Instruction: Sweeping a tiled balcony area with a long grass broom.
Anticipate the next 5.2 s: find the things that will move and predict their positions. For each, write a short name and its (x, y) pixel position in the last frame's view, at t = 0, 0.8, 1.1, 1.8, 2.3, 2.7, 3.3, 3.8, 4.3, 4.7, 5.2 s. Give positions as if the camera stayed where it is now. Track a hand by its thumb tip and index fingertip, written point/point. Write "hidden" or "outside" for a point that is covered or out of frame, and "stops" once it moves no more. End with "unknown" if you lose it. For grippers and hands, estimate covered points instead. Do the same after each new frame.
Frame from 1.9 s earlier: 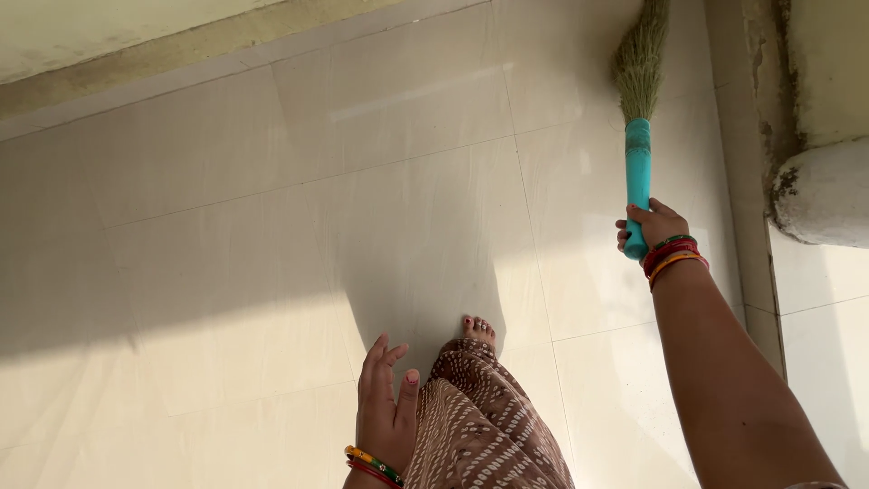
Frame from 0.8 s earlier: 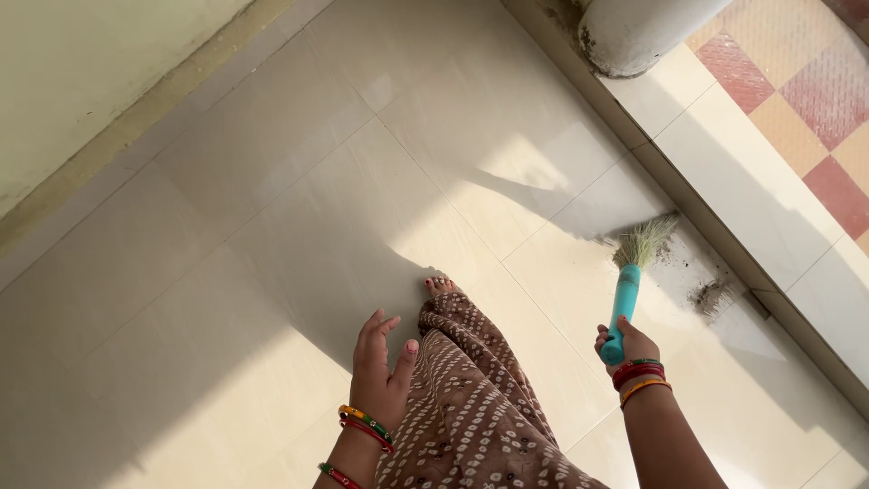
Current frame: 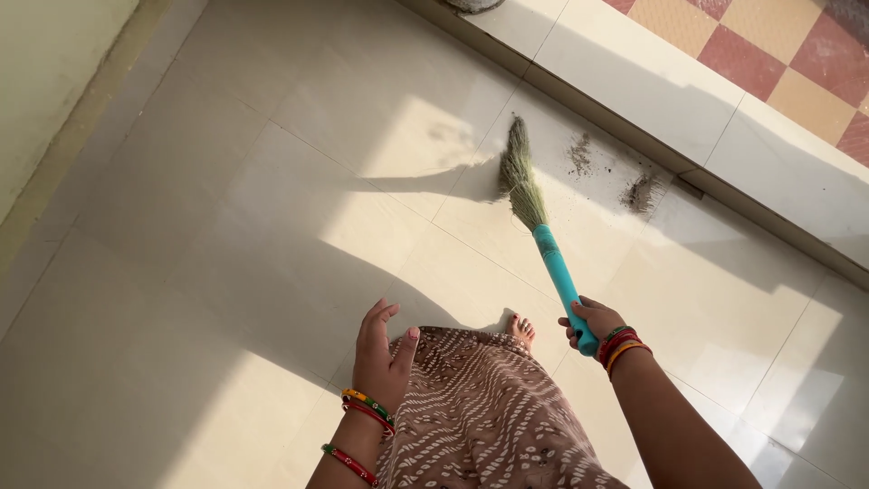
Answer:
grass broom with turquoise handle: (546, 240) (646, 239) (616, 267) (691, 277) (624, 362) (709, 307) (733, 318) (582, 306) (660, 246) (562, 224) (606, 223)
left hand: (417, 326)/(397, 307) (572, 324)/(542, 302) (601, 315)/(568, 291) (610, 317)/(577, 293) (624, 310)/(593, 285) (635, 320)/(601, 294) (683, 307)/(642, 276) (670, 228)/(638, 205) (618, 166)/(593, 153) (609, 150)/(585, 135) (629, 170)/(606, 151)
right hand: (575, 304)/(579, 298) (653, 303)/(651, 299) (623, 372)/(633, 358) (706, 371)/(716, 359) (688, 456)/(686, 437) (736, 415)/(746, 398) (748, 408)/(759, 393) (623, 395)/(629, 372) (654, 345)/(671, 336) (573, 302)/(584, 290) (591, 329)/(607, 313)

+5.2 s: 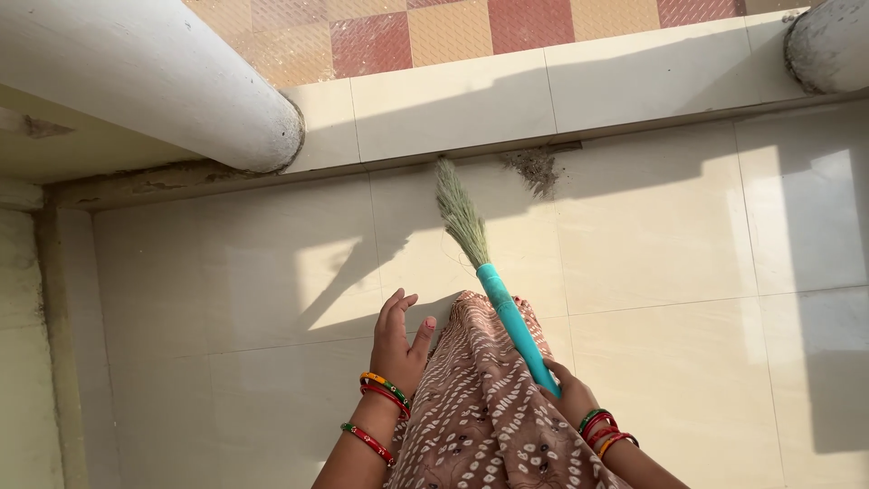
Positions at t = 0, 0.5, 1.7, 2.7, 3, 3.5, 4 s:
grass broom with turquoise handle: (493, 281) (519, 259) (636, 371) (619, 291) (620, 242) (698, 212) (624, 248)
left hand: (432, 318)/(414, 298) (439, 323)/(418, 304) (485, 291)/(463, 272) (526, 275)/(497, 255) (543, 269)/(514, 248) (547, 262)/(518, 247) (536, 251)/(508, 232)
right hand: (538, 387)/(545, 357) (547, 328)/(555, 318) (681, 466)/(676, 460) (633, 343)/(625, 348) (659, 322)/(644, 322) (699, 280)/(710, 271) (669, 354)/(681, 330)

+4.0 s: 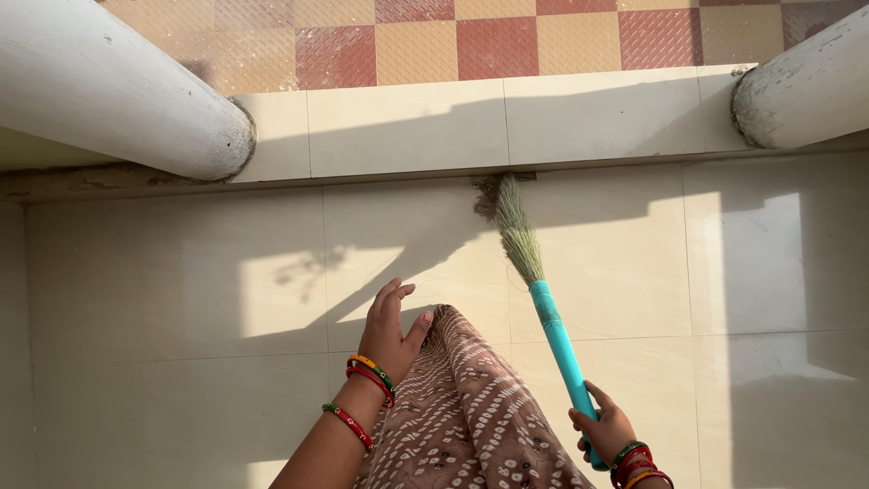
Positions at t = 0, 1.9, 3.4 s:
grass broom with turquoise handle: (543, 299) (637, 190) (417, 100)
left hand: (431, 314)/(411, 289) (322, 262)/(299, 239) (212, 386)/(181, 383)
right hand: (570, 411)/(588, 385) (624, 240)/(628, 245) (460, 169)/(469, 168)

